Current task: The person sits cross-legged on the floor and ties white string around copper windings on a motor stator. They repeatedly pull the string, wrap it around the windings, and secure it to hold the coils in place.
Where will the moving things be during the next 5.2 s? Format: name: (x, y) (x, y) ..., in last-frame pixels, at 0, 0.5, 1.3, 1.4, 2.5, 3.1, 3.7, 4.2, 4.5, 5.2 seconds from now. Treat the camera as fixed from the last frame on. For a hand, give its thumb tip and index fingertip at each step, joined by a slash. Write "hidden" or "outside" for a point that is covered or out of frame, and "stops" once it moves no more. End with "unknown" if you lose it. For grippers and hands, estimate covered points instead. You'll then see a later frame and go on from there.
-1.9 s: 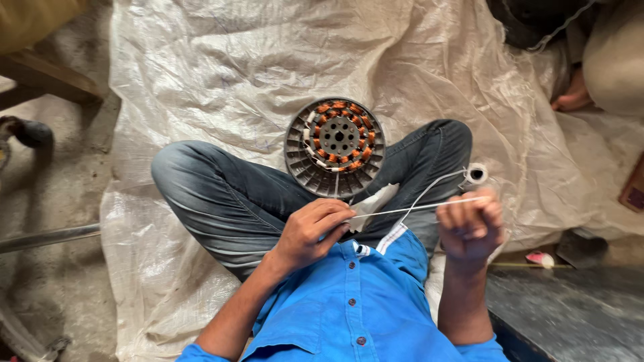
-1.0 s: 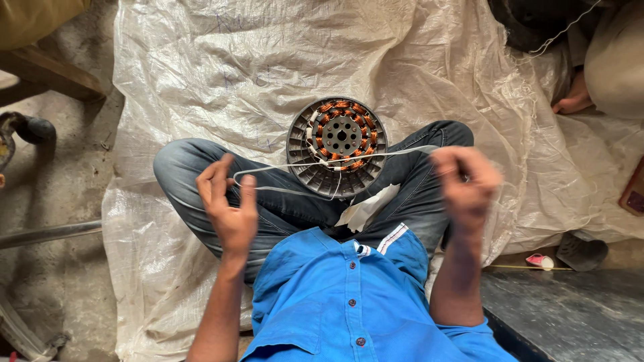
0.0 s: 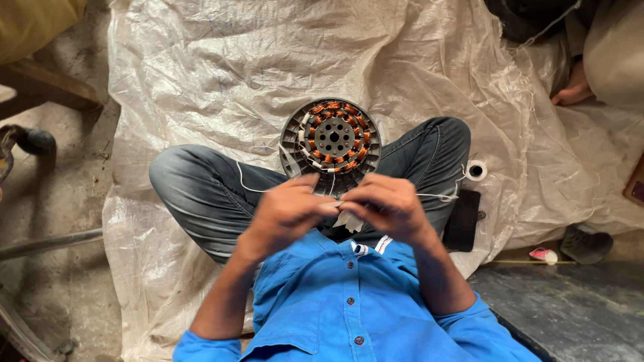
white string: (327, 198) (317, 183) (298, 184) (265, 192) (288, 191) (267, 183) (280, 187) (275, 185) (270, 185) (267, 187)
left hand: (327, 211)/(333, 203) (326, 206)/(319, 179) (328, 214)/(322, 190) (350, 220)/(346, 204) (355, 221)/(350, 218) (333, 207)/(324, 187) (336, 194)/(337, 192) (328, 185)/(331, 184) (333, 187)/(325, 172) (328, 178)/(332, 167)
right hand: (349, 208)/(349, 198) (348, 209)/(350, 201) (365, 209)/(361, 199) (353, 220)/(350, 208) (381, 183)/(368, 178) (366, 190)/(367, 180) (356, 198)/(360, 190) (377, 160)/(381, 158) (359, 151)/(363, 148) (339, 144)/(340, 139)

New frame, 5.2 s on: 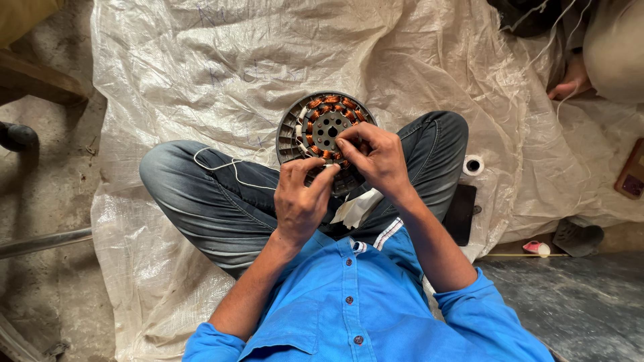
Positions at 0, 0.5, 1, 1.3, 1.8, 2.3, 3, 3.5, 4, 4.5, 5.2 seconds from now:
white string: (267, 187) (279, 191) (336, 203) (327, 207) (379, 168) (346, 172) (349, 171) (376, 166) (341, 169) (367, 162) (345, 166)
left hand: (329, 178)/(333, 167) (349, 206)/(344, 199) (369, 266)/(371, 251) (365, 272)/(367, 265) (329, 201)/(344, 206) (335, 206)/(346, 209) (338, 210)/(347, 211) (330, 208)/(340, 209) (320, 214)/(335, 214) (324, 205)/(338, 202) (326, 119)/(334, 115)
right hand: (340, 143)/(341, 138) (344, 190)/(347, 174) (348, 248)/(346, 233) (366, 242)/(356, 226) (548, 173)/(559, 167) (359, 182)/(368, 175) (358, 181)/(366, 171) (512, 148)/(533, 144) (355, 179)/(359, 168) (434, 155)/(442, 155) (345, 180)/(349, 175)

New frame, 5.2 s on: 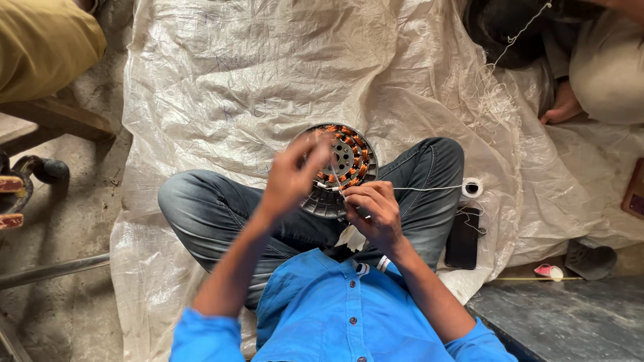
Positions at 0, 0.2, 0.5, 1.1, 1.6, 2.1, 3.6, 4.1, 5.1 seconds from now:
white string: (344, 190) (341, 180) (344, 183) (334, 168) (339, 177) (382, 240) (337, 206) (334, 220) (352, 217)
left hand: (325, 148)/(332, 143) (322, 110)/(315, 108) (333, 185)/(330, 176) (335, 190)/(333, 180) (334, 191)/(335, 178) (333, 192)/(335, 180) (327, 189)/(326, 180) (327, 188)/(325, 180) (333, 245)/(328, 224)
right hand: (345, 203)/(348, 198) (348, 199)/(351, 196) (349, 196)/(353, 192) (339, 173)/(343, 166) (348, 178)/(357, 172) (392, 236)/(398, 221) (337, 230)/(340, 228) (336, 242)/(333, 232) (378, 226)/(374, 224)

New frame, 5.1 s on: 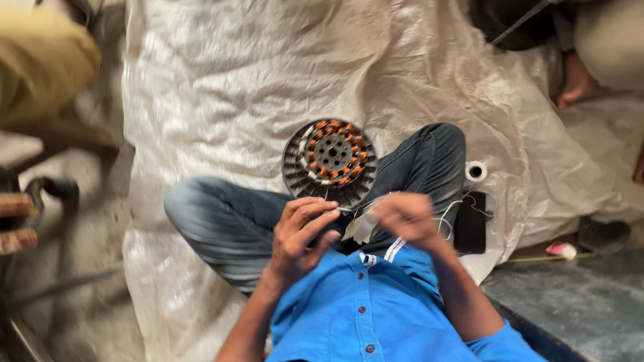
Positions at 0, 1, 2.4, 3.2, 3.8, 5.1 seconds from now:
white string: (357, 207) (349, 218) (300, 190) (284, 176) (299, 188) (276, 229)
left hand: (337, 235)/(332, 213) (321, 233)/(311, 201) (271, 202)/(250, 177) (187, 176)/(150, 167) (245, 191)/(254, 188) (349, 274)/(352, 273)
right hand: (382, 216)/(379, 214) (394, 202)/(391, 199) (375, 198)/(380, 192) (390, 185)/(387, 179) (394, 189)/(392, 181) (407, 187)/(393, 179)

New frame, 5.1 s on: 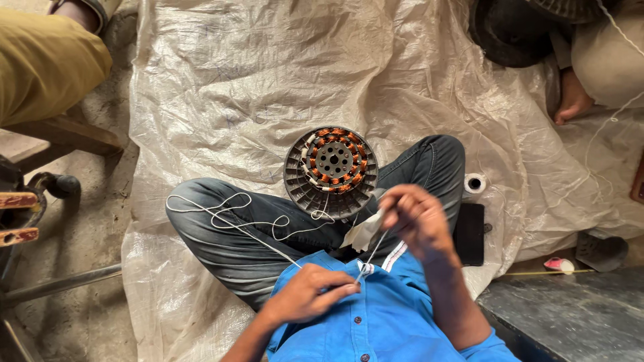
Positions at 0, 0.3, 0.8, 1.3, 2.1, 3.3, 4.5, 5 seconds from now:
white string: (277, 248) (281, 245) (262, 222) (259, 219) (253, 218) (242, 217) stops
left hand: (352, 291)/(355, 290) (338, 284)/(337, 281) (334, 237)/(331, 214) (335, 230)/(330, 220) (332, 228)/(336, 235) (324, 196)/(316, 193) stops
right hand: (405, 200)/(391, 193) (457, 171)/(455, 155) (349, 224)/(342, 214) (355, 223)/(356, 218) (354, 212)/(354, 206) (341, 174)/(339, 170) (331, 170)/(337, 171) (330, 175)/(337, 175)

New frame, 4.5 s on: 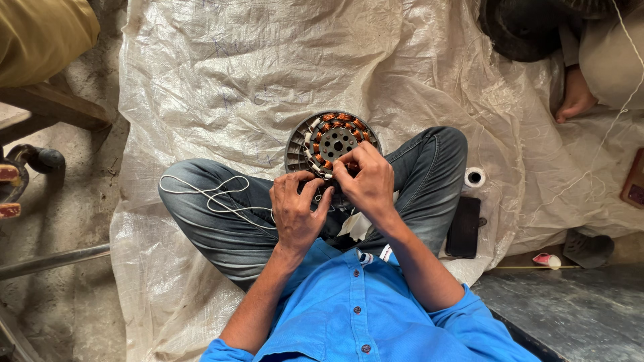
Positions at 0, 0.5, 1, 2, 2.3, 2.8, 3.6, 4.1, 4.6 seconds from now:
white string: (241, 209) (240, 209) (242, 208) (241, 210) (244, 207) (301, 216) (329, 194) (336, 189) (332, 189)
left hand: (331, 191)/(321, 181) (331, 191)/(323, 181) (331, 190)/(326, 183) (335, 186)/(327, 182) (343, 206)/(335, 202) (344, 221)/(345, 217) (322, 230)/(337, 232) (344, 216)/(350, 213) (337, 210)/(344, 208)
right hand: (336, 162)/(343, 163) (336, 167)/(343, 167) (342, 170)/(343, 159) (342, 161)/(343, 157) (347, 172)/(348, 159) (332, 286)/(320, 270) (422, 211)/(421, 210) (430, 179)/(440, 163) (366, 187)/(370, 180)

